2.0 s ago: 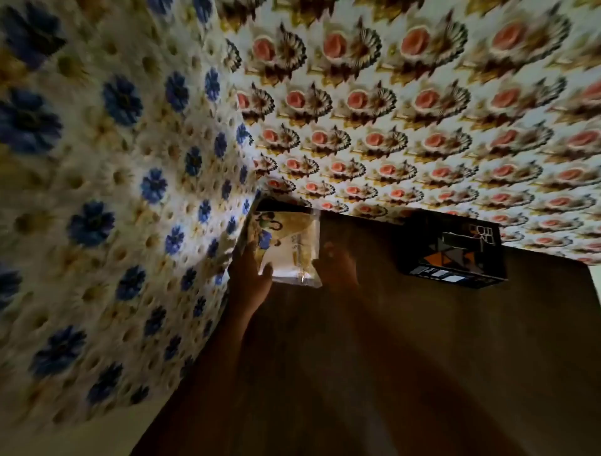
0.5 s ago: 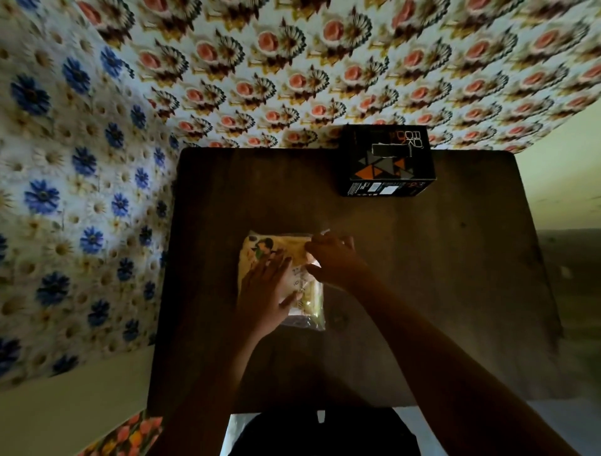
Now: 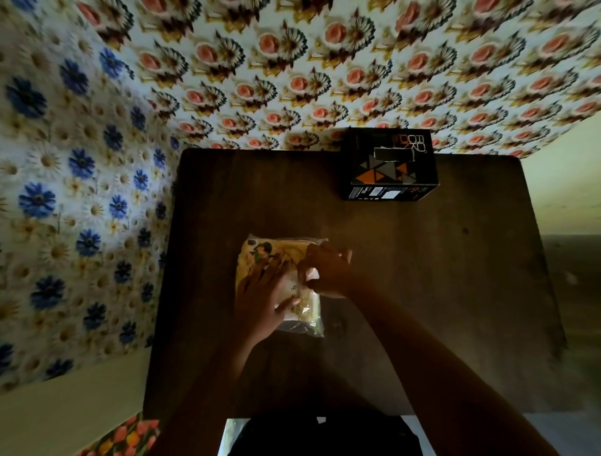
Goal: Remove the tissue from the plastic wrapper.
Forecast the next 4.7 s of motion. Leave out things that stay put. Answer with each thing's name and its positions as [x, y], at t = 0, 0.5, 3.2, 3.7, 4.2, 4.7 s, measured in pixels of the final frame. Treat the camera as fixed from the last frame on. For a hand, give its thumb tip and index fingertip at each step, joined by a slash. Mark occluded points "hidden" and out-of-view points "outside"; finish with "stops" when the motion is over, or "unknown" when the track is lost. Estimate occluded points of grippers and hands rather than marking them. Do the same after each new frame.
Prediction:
clear and yellow plastic wrapper: [280, 285] [296, 284] [256, 284] [225, 274] [235, 275] [244, 277]
stack of white tissues with orange border: [282, 286] [288, 283] [265, 283] [264, 275] [330, 283] [377, 296]
left hand: [299, 295]/[286, 258] [301, 295]/[287, 258] [198, 263]/[206, 270] [240, 274]/[234, 254] [248, 278]/[234, 261] [250, 278]/[242, 261]
right hand: [307, 283]/[302, 279] [345, 288]/[348, 277] [274, 285]/[287, 264] [270, 276]/[282, 256] [338, 285]/[352, 271] [391, 300]/[392, 290]

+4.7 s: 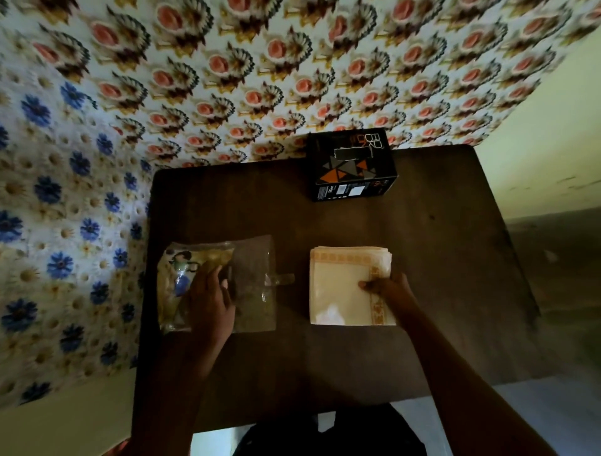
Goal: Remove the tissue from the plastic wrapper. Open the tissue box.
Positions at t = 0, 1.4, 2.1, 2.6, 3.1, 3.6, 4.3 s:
black cardboard tissue box: [350, 165] [344, 169] [345, 183] [343, 185] [354, 170] [352, 174] [344, 167]
left hand: [227, 285]/[217, 270] [328, 182]/[320, 168] [326, 201]/[319, 185] [325, 202]/[316, 186] [325, 187]/[327, 177] [374, 170]/[347, 158] [333, 156]/[321, 137]
right hand: [363, 289]/[364, 280] [391, 172]/[383, 171] [391, 185]/[386, 167] [411, 191]/[411, 173] [420, 193]/[438, 161] [375, 217]/[400, 187] [377, 203]/[376, 138]

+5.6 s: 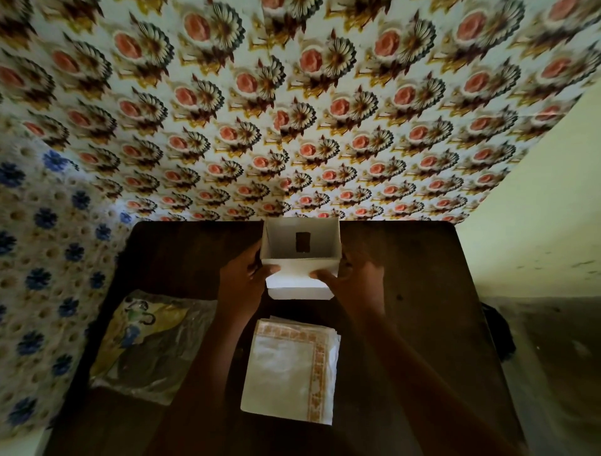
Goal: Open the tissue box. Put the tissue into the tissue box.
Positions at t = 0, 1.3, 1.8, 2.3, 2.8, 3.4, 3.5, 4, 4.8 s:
stack of white tissues with orange border: [291, 370] [297, 370] [299, 369] [303, 371] [278, 404] [237, 399] [239, 391] [286, 243] [305, 202]
black cardboard tissue box: [300, 252] [313, 281] stops
left hand: [273, 266]/[265, 238] [282, 360]/[269, 348] [282, 359]/[262, 374] [298, 362]/[277, 376] [265, 421]/[255, 379] [202, 408]/[197, 341] [207, 427]/[209, 354] [260, 275]/[242, 229] [288, 237]/[263, 198]
right hand: [314, 273]/[333, 248] [322, 364]/[330, 352] [317, 385]/[333, 358] [321, 388]/[335, 358] [295, 423]/[303, 378] [245, 432]/[260, 381] [250, 422]/[264, 373] [297, 280]/[320, 238] [318, 234]/[329, 216]

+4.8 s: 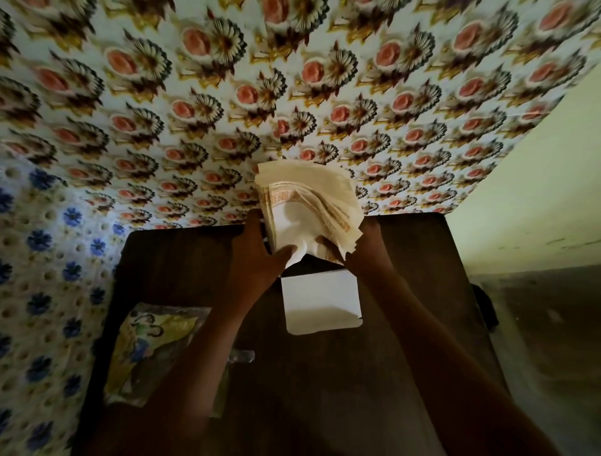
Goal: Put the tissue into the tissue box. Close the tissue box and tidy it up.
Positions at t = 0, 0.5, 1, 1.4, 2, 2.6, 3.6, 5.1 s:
stack of white tissues with orange border: [309, 209] [314, 220] [324, 227] [314, 227] [316, 228] [313, 235] [316, 245] [324, 246]
black cardboard tissue box: [317, 282] [317, 282] [317, 282] [317, 282] [317, 282] [317, 282] [317, 282] [316, 266]
left hand: [296, 246]/[269, 208] [301, 265]/[280, 210] [298, 262]/[283, 230] [299, 248]/[284, 221] [294, 256]/[283, 225] [297, 263]/[285, 227] [290, 263]/[289, 239] [303, 254]/[296, 245]
right hand: [324, 240]/[333, 221] [339, 235]/[343, 246] [328, 252]/[332, 221] [334, 251]/[338, 216] [337, 254]/[340, 216] [334, 257]/[341, 218] [333, 261]/[331, 232] [337, 249]/[348, 226]

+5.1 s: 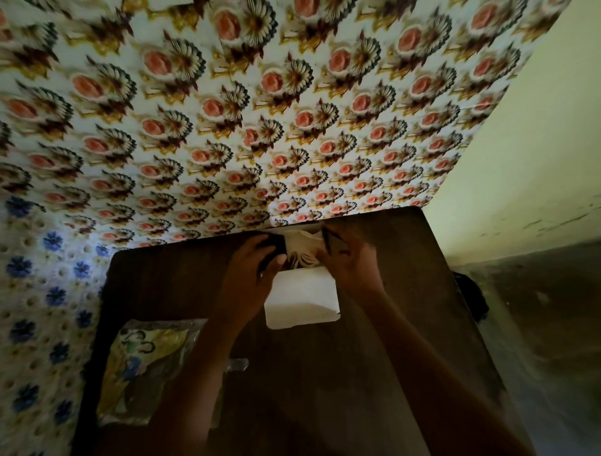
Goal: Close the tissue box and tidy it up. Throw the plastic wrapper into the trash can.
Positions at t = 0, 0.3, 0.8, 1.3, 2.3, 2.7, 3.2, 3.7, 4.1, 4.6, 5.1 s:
clear and yellow plastic wrapper: [153, 369] [153, 369] [153, 369] [153, 369] [153, 369] [153, 369] [153, 369] [153, 369] [153, 369] [170, 372] [182, 353]
stack of white tissues with orange border: [302, 247] [302, 247] hidden hidden hidden [309, 246] [283, 237] [285, 230] stops
black cardboard tissue box: [300, 268] [299, 263] [297, 259] [295, 259] [337, 269] [312, 265] [283, 250] [284, 238] stops
left hand: [282, 256]/[276, 249] [259, 284]/[275, 248] [273, 267]/[266, 229] [269, 253]/[267, 227] [324, 263]/[308, 261] [299, 285]/[259, 266] [269, 275]/[244, 264] [270, 266]/[249, 256] [251, 286]/[237, 278] [154, 367]/[143, 366] [181, 374]/[132, 348]
right hand: [314, 248]/[324, 226] [336, 256]/[321, 235] [323, 259]/[319, 218] [317, 257]/[314, 217] [385, 249]/[381, 242] [364, 250]/[358, 266] [319, 236]/[314, 246] [319, 231]/[314, 238] [329, 263]/[326, 273] [231, 337]/[236, 324] [201, 353]/[192, 345]

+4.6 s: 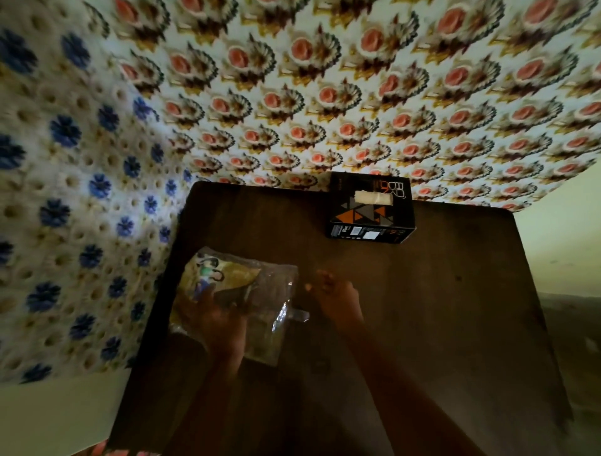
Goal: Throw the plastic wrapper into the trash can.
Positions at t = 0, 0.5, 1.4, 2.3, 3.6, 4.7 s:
clear and yellow plastic wrapper: [235, 303] [245, 289] [267, 303] [294, 313] outside [552, 318]
left hand: [236, 291]/[219, 289] [254, 306]/[213, 269] [259, 311]/[256, 297] [275, 321]/[278, 314] outside [544, 314]/[535, 311]
right hand: [309, 285]/[314, 275] [274, 292]/[265, 283] [280, 321]/[272, 308] [298, 325]/[294, 318] outside [571, 314]/[561, 313]

